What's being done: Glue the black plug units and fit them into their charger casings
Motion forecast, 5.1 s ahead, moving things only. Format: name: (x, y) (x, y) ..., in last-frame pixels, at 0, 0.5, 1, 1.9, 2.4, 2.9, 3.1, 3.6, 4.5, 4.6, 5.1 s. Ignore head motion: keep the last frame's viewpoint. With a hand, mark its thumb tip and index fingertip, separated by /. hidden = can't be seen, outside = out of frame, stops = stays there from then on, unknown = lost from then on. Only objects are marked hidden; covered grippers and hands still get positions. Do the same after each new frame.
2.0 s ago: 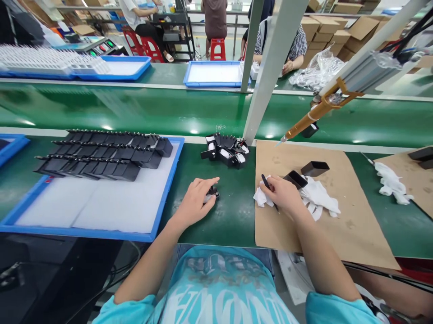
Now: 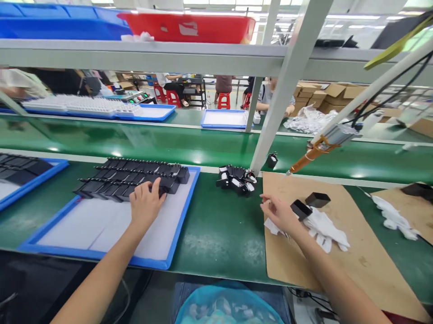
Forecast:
black charger with casing: (163, 186) (158, 198) stops
black charger with casing: (272, 160) hidden hidden (203, 202) stops
white wiping cloth: (273, 226) (273, 226) (273, 226) (273, 226) (273, 226) (269, 224) (270, 229) (260, 213) (221, 210) (216, 244) (256, 220)
left hand: (163, 192)/(159, 179) (157, 190)/(158, 192) (154, 193)/(153, 204) (164, 199)/(159, 206) (164, 197)/(159, 204) (165, 197)/(159, 206) (164, 197)/(158, 206) (164, 198)/(157, 207) (163, 197)/(158, 202) (161, 195)/(157, 193) (211, 209)/(205, 181)
right hand: (263, 204)/(260, 198) (233, 153)/(235, 147) unknown

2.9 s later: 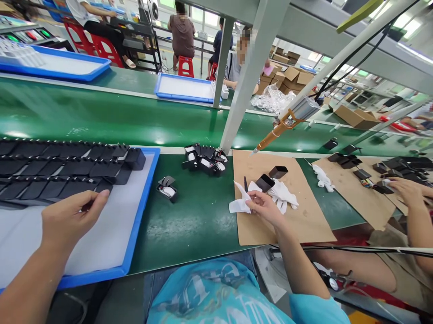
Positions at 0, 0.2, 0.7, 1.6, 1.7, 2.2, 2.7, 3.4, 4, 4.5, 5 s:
black charger with casing: (168, 190) (168, 190) (168, 190) (168, 190) (168, 190) (168, 190) (171, 202) (171, 207) (175, 218) stops
black tweezers: (246, 187) (246, 187) (246, 187) (246, 187) (246, 187) (250, 190) (253, 193) stops
white wiping cloth: (240, 201) (241, 205) (231, 192) (190, 196) (187, 232) (228, 199) (242, 200) stops
left hand: (105, 193)/(97, 206) (103, 194)/(95, 207) (104, 194)/(95, 208) (101, 193)/(95, 201) (98, 191)/(91, 188) (178, 197)/(166, 166) (180, 213)/(186, 190) (178, 213)/(178, 189) (177, 224)/(175, 196) (179, 226)/(172, 214) (182, 222)/(173, 211)
right hand: (246, 201)/(244, 197) (249, 198)/(246, 194) (236, 191)/(231, 188) (199, 199)/(195, 198) (195, 221)/(189, 220) (236, 197)/(229, 197) (246, 176)/(245, 182) (248, 155)/(244, 163) (182, 151)/(186, 145) (156, 178)/(159, 168) (319, 140)/(334, 128)

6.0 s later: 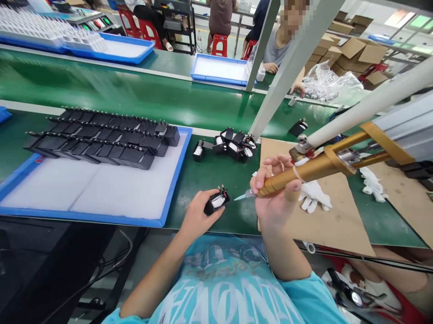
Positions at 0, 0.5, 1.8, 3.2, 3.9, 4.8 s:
black charger with casing: (216, 202) (220, 204) (225, 200) (221, 198) (224, 195) (149, 156)
gold and silver glue dispenser: (315, 168) (317, 170) (305, 168) (325, 162) (324, 163) (317, 163)
left hand: (221, 206)/(220, 193) (225, 209)/(225, 194) (227, 206)/(225, 192) (226, 196)/(227, 191) (225, 198)/(225, 189) (160, 162)/(155, 150)
right hand: (297, 177)/(274, 159) (297, 182)/(275, 171) (298, 187)/(270, 157) (319, 178)/(290, 163) (322, 177)/(292, 165) (319, 178)/(295, 157)

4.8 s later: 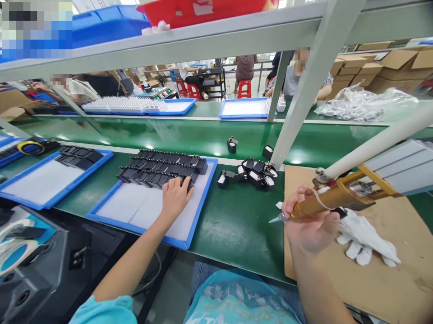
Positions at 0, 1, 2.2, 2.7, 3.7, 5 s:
black charger with casing: (268, 152) hidden (247, 210) (227, 222) (233, 228) (228, 217)
black charger with casing: (232, 145) (254, 148) (260, 205) stops
gold and silver glue dispenser: (327, 199) (332, 202) (330, 196) (321, 199) (307, 193) (309, 194)
left hand: (191, 188)/(188, 178) (247, 157)/(244, 138) (238, 217)/(254, 192) (232, 227)/(228, 201) (239, 233)/(235, 221) (234, 218)/(233, 204)
right hand: (338, 214)/(310, 190) (342, 217)/(316, 193) (331, 209)/(317, 192) (305, 211)/(287, 195) (287, 205)/(277, 195) (305, 210)/(286, 194)

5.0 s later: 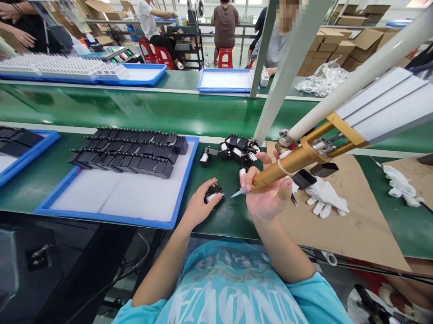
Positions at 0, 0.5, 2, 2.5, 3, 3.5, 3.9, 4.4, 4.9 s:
black charger with casing: (213, 194) (216, 197) (205, 187) (181, 146) (182, 158) stops
black charger with casing: (242, 175) (242, 175) (242, 175) (242, 175) (248, 179) (226, 193) (235, 198) (237, 202) (233, 206)
gold and silver glue dispenser: (295, 161) (301, 162) (312, 163) (312, 162) (319, 171) (315, 169) (309, 168) (310, 172) (304, 170)
left hand: (219, 194)/(217, 182) (218, 198)/(223, 187) (207, 188)/(205, 181) (188, 154)/(181, 138) (236, 182)/(243, 176) (225, 201)/(220, 172) (232, 209)/(240, 181) (234, 208)/(239, 193) (230, 212)/(230, 192)
right hand: (290, 177)/(271, 164) (295, 178)/(279, 162) (305, 177)/(293, 161) (306, 177)/(293, 163) (316, 185)/(300, 171) (311, 184)/(298, 168) (299, 184)/(286, 172) (301, 185)/(288, 172) (289, 184)/(273, 172)

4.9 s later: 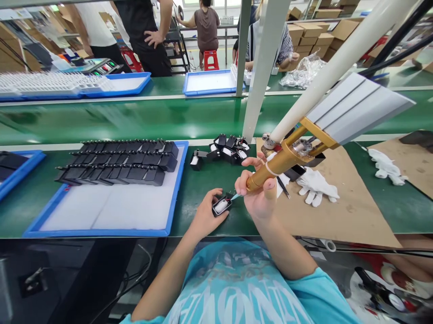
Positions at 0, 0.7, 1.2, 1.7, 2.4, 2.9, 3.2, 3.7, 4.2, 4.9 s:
black charger with casing: (221, 205) (222, 203) (222, 205) (224, 203) (217, 197) (220, 192) (223, 192) (224, 195) (206, 198) (145, 192)
gold and silver glue dispenser: (281, 162) (281, 163) (283, 163) (271, 160) (275, 160) (283, 159) (287, 159) (288, 159) stops
left hand: (225, 211)/(223, 192) (227, 208)/(223, 196) (227, 210)/(223, 200) (231, 206)/(226, 196) (224, 204)/(220, 195) (221, 193)/(224, 185) (223, 198)/(226, 183) (228, 198)/(227, 191) (201, 187)/(207, 184) (182, 175)/(173, 160)
right hand: (268, 177)/(255, 168) (269, 177)/(257, 164) (268, 178)/(257, 168) (262, 177)/(249, 160) (280, 176)/(256, 157) (284, 172)/(259, 164) (289, 173)/(264, 166) (289, 172)/(264, 167) (288, 171)/(270, 162) (284, 170)/(272, 158)

